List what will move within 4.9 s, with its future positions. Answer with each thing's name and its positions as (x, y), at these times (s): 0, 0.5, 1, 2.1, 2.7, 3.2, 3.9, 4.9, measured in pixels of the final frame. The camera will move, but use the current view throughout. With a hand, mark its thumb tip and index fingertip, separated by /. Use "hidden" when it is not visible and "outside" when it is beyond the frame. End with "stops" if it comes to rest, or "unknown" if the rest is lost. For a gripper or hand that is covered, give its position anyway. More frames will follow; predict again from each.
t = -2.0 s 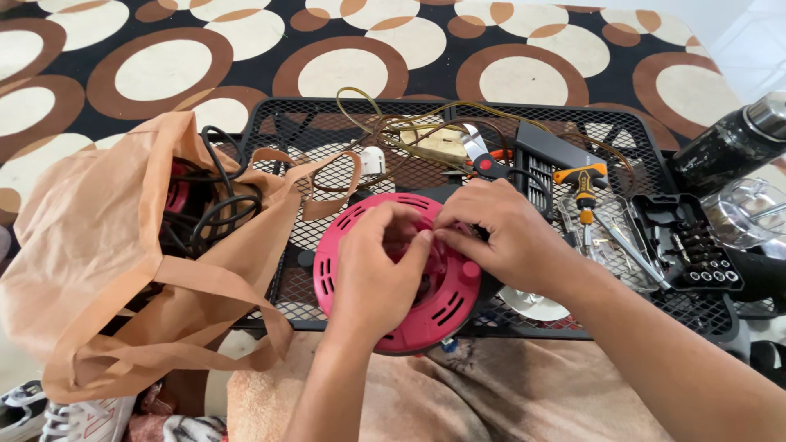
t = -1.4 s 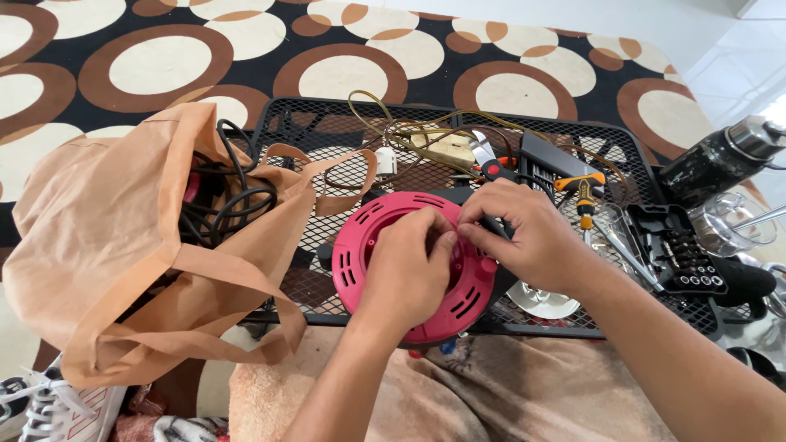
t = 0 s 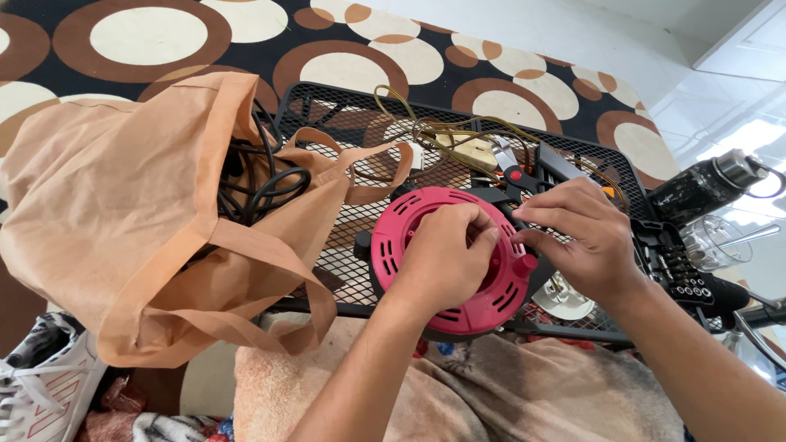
pink and black cable reel: (450, 260) (467, 260) (456, 261) (464, 264) (464, 261) (448, 264) (446, 268) (464, 268)
left hand: (495, 231)/(489, 236) (516, 235)/(506, 238) (517, 234)/(510, 238) (522, 232)/(514, 236) (517, 230)/(509, 232) (486, 235)/(481, 241) (469, 240)/(469, 248) (516, 234)/(512, 236)
right hand: (514, 241)/(519, 214) (535, 233)/(536, 228) (527, 224)/(534, 248) (533, 234)/(535, 235) (546, 218)/(550, 248) (497, 251)/(495, 226) (493, 250)/(492, 234) (526, 233)/(526, 233)

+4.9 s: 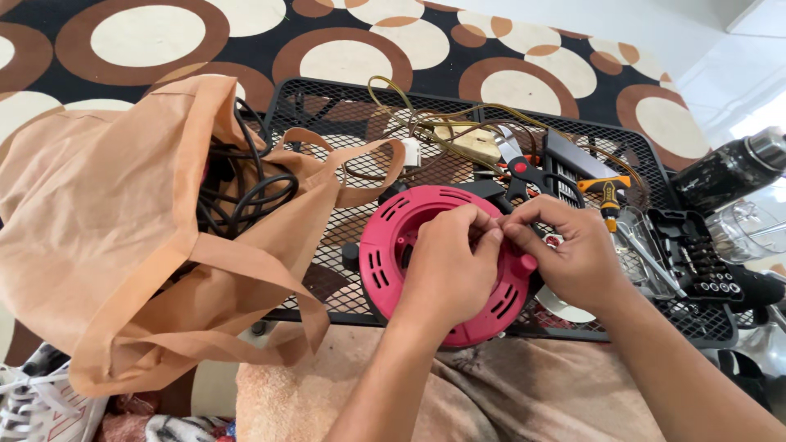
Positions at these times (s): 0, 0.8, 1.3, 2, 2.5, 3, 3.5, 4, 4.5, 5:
pink and black cable reel: (443, 265) (434, 267) (434, 267) (439, 266) (432, 267) (430, 268) (430, 266) (436, 262) (429, 266) (420, 269)
left hand: (496, 230)/(493, 232) (489, 236)/(481, 238) (484, 240)/(477, 245) (498, 237)/(493, 240) (487, 237)/(481, 240) (472, 235)/(469, 247) (481, 236)/(473, 235) (487, 240)/(481, 227) (457, 240)/(454, 228) (440, 236)/(437, 236)
right hand: (510, 227)/(511, 226) (500, 231)/(501, 240) (511, 225)/(499, 212) (506, 240)/(503, 228) (511, 215)/(488, 219) (493, 250)/(490, 226) (502, 233)/(494, 230) (507, 232)/(496, 220) (554, 238)/(550, 216) (586, 252)/(583, 234)

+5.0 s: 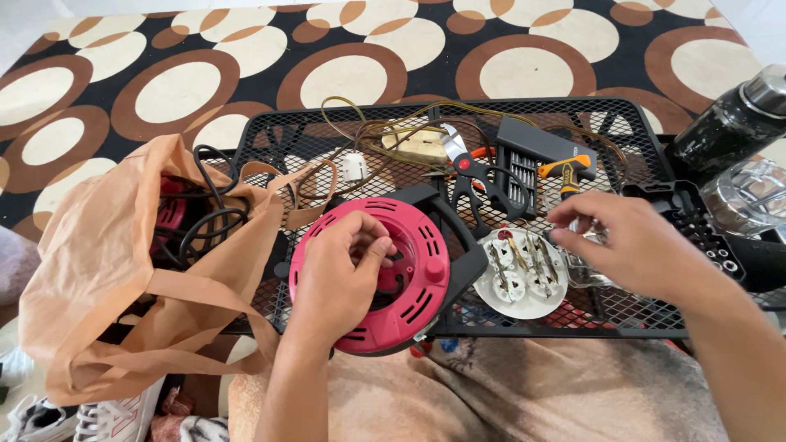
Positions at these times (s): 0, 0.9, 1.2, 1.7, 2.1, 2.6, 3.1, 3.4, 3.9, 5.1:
pink and black cable reel: (370, 275) (385, 270) (386, 266) (388, 266) (381, 272) (375, 276) (376, 276) (381, 273) stops
brass contact strips with red indicator light: (522, 255) (549, 246) (568, 231) (543, 188) (447, 197) (430, 200) (418, 189) (421, 190) stops
left hand: (386, 242)/(385, 242) (401, 233)/(401, 233) (403, 232)/(405, 230) (399, 230)/(405, 230) (395, 232)/(402, 241) (392, 233)/(395, 249) (395, 236)/(396, 237) (404, 231)/(406, 235) (400, 230)/(400, 229) (400, 230)/(402, 226)
right hand: (552, 238)/(553, 219) (550, 223)/(552, 221) (577, 196)/(566, 217) (516, 199)/(540, 203) (436, 191)/(447, 172) (433, 187)/(428, 181) (424, 176)/(419, 166) stops

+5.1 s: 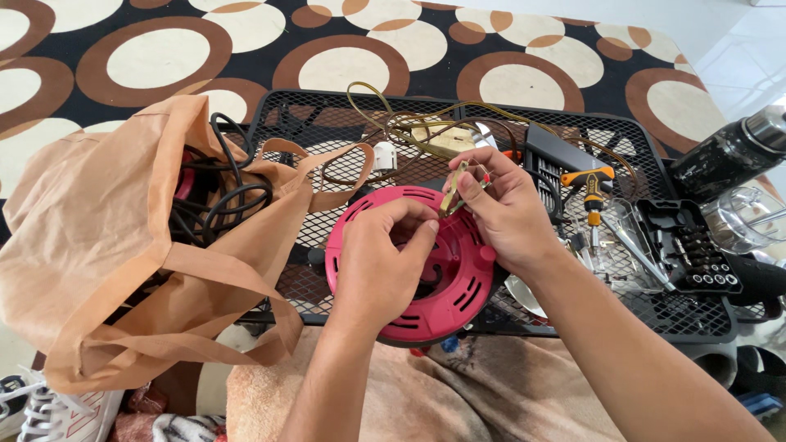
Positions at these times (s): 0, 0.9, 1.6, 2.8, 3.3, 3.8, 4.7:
brass contact strips with red indicator light: (456, 189) (453, 192) (451, 199) (452, 202) (447, 204) (445, 201) (437, 203)
left hand: (433, 224)/(433, 220) (433, 227)/(433, 223) (437, 229)/(433, 219) (443, 233)/(447, 210) (437, 228)/(435, 222) (423, 218)/(418, 221) (419, 213)/(416, 221)
right hand: (462, 175)/(453, 167) (456, 178)/(448, 171) (447, 185)/(442, 171) (441, 189)/(446, 175) (439, 194)/(442, 178) (437, 189)/(439, 172) (438, 187)/(436, 169)

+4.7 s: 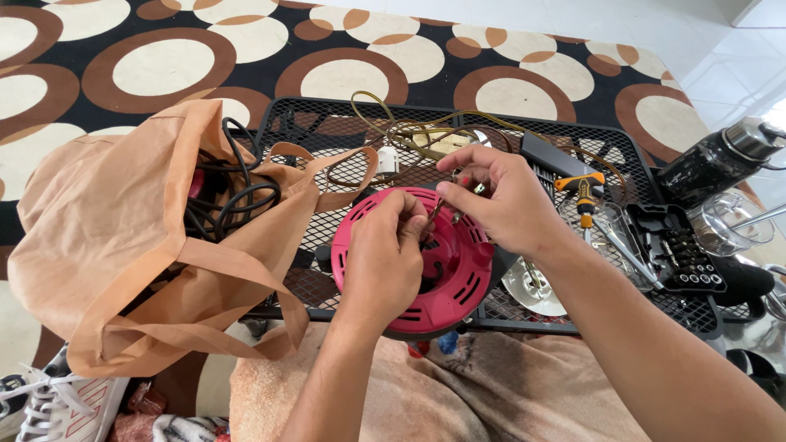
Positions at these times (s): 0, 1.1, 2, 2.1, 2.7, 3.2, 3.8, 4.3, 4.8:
right hand: (440, 191)/(439, 174) (439, 197)/(437, 182) (443, 194)/(434, 183) (444, 194)/(434, 184) (445, 193)/(434, 187) (444, 193)/(438, 189) (443, 194)/(439, 183) (437, 199)/(434, 194) (438, 198)/(434, 183)

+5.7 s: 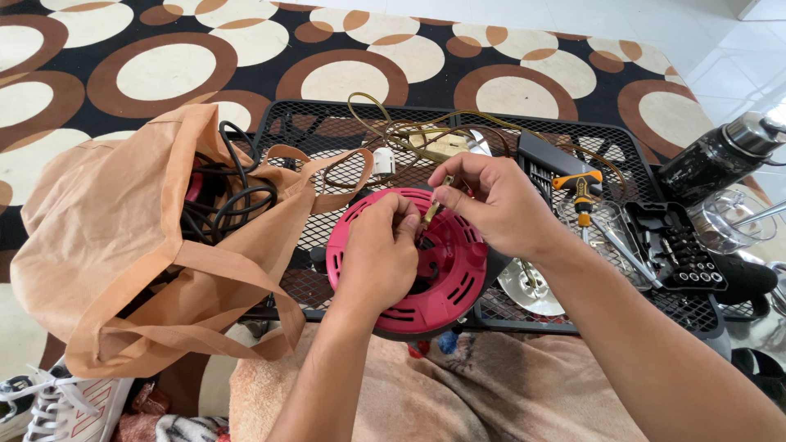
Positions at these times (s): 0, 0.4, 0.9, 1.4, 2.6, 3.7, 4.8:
brass contact strips with red indicator light: (436, 204) (438, 203) (440, 201) (440, 200) (438, 201) (418, 187) (431, 178)
left hand: (414, 215)/(413, 224) (421, 215)/(420, 222) (420, 215)/(417, 220) (427, 215)/(426, 220) (427, 212)/(432, 228) (406, 210)/(407, 231) (455, 195)/(449, 170)
right hand: (438, 195)/(434, 189) (438, 192)/(433, 184) (439, 190)/(436, 184) (439, 190)/(436, 183) (439, 192)/(433, 183) (445, 194)/(441, 179) (447, 176)/(445, 142)

